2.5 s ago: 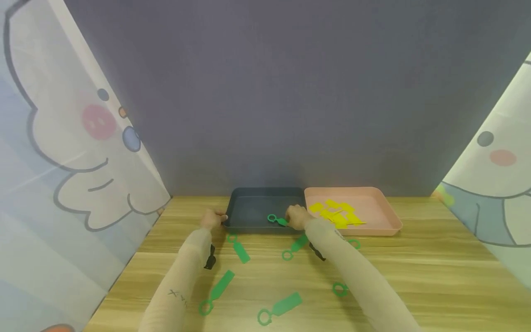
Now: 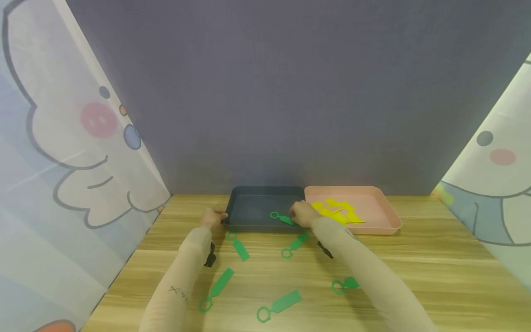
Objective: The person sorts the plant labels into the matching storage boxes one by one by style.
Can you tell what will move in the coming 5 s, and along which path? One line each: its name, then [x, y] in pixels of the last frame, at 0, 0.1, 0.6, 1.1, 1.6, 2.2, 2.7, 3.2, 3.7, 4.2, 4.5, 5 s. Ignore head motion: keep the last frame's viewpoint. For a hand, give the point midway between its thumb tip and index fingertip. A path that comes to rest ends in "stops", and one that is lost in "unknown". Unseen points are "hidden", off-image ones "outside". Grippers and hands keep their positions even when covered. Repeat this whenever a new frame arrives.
right hand: [291, 221] [292, 219] [295, 217] [312, 228] [329, 240] [338, 251] [338, 249] [336, 251] [335, 251] [340, 252] [339, 253] [329, 253]

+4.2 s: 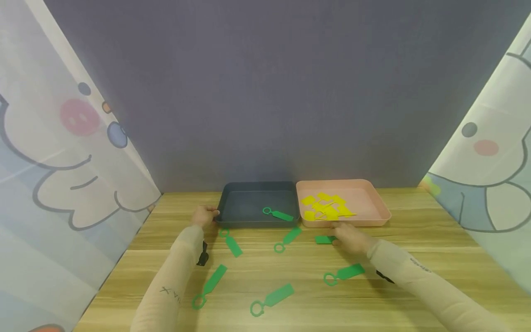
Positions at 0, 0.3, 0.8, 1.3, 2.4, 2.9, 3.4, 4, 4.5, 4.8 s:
green ring-top plant label: [328, 240] [327, 241] [320, 242] [300, 236] [270, 210] [266, 212] [261, 218] stops
right hand: [332, 246] [331, 247] [322, 247] [306, 240] [274, 215] [270, 218] [266, 223] stops

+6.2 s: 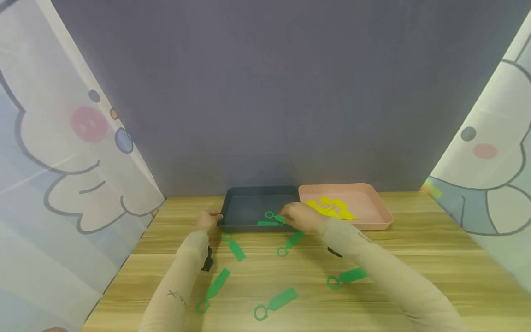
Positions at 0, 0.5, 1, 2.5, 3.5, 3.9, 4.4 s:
green ring-top plant label: [293, 242] [293, 242] [290, 244] [293, 249] [291, 249] [288, 241] [285, 220]
right hand: [280, 224] [290, 242] [295, 247] [296, 255] [294, 256] [293, 247] [290, 225]

